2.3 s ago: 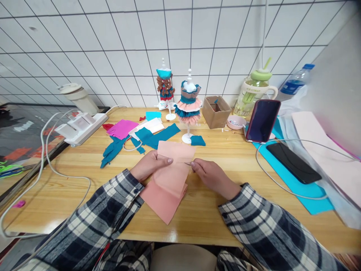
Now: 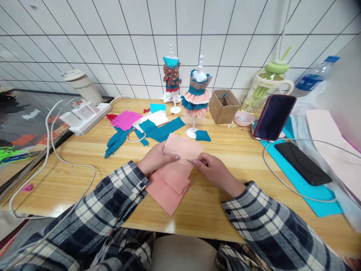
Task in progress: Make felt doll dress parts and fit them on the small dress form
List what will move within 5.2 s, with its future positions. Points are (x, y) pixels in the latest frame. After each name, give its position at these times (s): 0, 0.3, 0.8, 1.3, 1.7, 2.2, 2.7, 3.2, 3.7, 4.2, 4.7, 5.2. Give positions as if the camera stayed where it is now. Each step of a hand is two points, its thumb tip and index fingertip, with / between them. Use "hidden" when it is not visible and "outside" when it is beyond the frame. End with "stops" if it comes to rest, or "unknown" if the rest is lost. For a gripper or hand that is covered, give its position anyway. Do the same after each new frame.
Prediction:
right hand: (192, 161)/(198, 167) (193, 161)/(198, 167) (193, 161)/(196, 166) (194, 159)/(197, 168) (195, 159)/(198, 158) (193, 160)/(197, 159) (193, 160)/(192, 162) (192, 160)/(192, 162) (193, 160)/(194, 165) (193, 160)/(192, 163) (192, 160)/(198, 168) (191, 160)/(199, 168)

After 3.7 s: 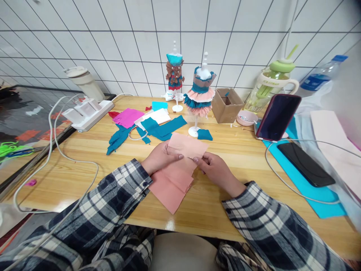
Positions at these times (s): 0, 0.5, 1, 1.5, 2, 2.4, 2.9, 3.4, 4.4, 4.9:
right hand: (194, 159)/(195, 164) (195, 158)/(193, 162) (193, 159)/(200, 167) (193, 159)/(201, 167) (192, 159)/(191, 159) (193, 158)/(194, 164) (193, 158)/(191, 160) stops

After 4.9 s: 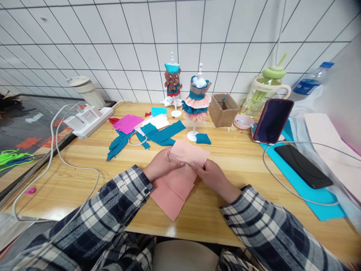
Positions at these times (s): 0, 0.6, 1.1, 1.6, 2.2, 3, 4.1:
left hand: (188, 166)/(189, 154) (189, 168)/(190, 155) (190, 168)/(189, 156) (190, 169)/(190, 156) (184, 159)/(186, 151) (188, 163)/(190, 151) (189, 166)/(193, 155)

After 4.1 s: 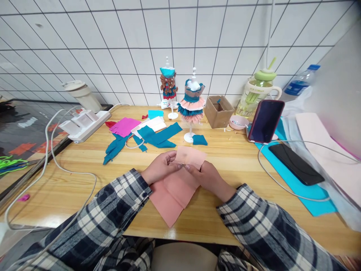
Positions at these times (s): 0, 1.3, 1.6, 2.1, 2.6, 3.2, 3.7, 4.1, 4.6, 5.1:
large pink felt sheet: (177, 186) (176, 186) (176, 187) (176, 188) (175, 190) (174, 193) (174, 194) (174, 194) (169, 208) (163, 155)
small pink felt piece: hidden hidden hidden hidden hidden (183, 155) (182, 153) (182, 153) (195, 164) (184, 160)
small black thread snips: (184, 166) (185, 166) (185, 166) (186, 167) (188, 168) (189, 167) (187, 167) (187, 165) (207, 153) (198, 163)
left hand: (186, 167)/(190, 156) (182, 166)/(190, 157) (181, 165)/(189, 155) (181, 169)/(191, 155) (181, 166)/(189, 152) (176, 173)/(189, 151) (176, 176)/(188, 148) (179, 176)/(187, 148) (183, 196)/(192, 179) (160, 156)/(163, 155)
right hand: (187, 166)/(183, 159) (188, 164)/(185, 164) (188, 165)/(186, 166) (187, 167)/(186, 163) (185, 169)/(185, 164) (184, 170)/(185, 162) (183, 170)/(184, 165) (184, 169)/(184, 167) (207, 158)/(202, 156) (198, 166)/(194, 160)

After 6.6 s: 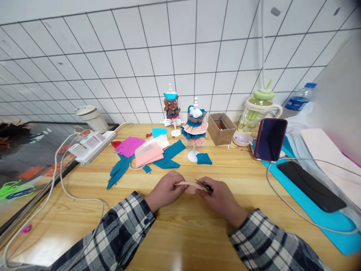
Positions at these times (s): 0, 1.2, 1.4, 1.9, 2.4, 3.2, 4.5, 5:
small pink felt piece: (191, 186) (185, 183) (181, 180) (181, 179) (183, 183) stops
small black thread snips: (205, 186) (205, 171) (204, 174) (209, 175) (196, 188) stops
small teal felt piece: (204, 159) (202, 161) (197, 170) stops
right hand: (199, 192)/(197, 184) (205, 172)/(200, 168) (203, 176)/(198, 171) (205, 175)/(203, 175) (200, 185)/(201, 195) (198, 187)/(201, 196) (196, 188)/(199, 196) (195, 189)/(199, 197)

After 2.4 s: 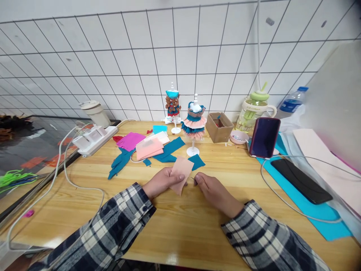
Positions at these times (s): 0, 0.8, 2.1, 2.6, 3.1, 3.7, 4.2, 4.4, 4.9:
left hand: (186, 177)/(187, 179) (187, 177)/(187, 181) (188, 178)/(188, 181) (188, 180)/(189, 181) (189, 180)/(189, 182) (189, 182)/(189, 183) (190, 184)/(190, 186) (189, 183)/(188, 185) (189, 186)/(189, 190)
right hand: (197, 176)/(197, 186) (195, 178)/(198, 186) (193, 179)/(196, 187) (192, 180)/(195, 187) (192, 180)/(195, 187) (192, 181)/(194, 187) (192, 181)/(194, 187) (192, 180)/(194, 187) (191, 181)/(189, 184)

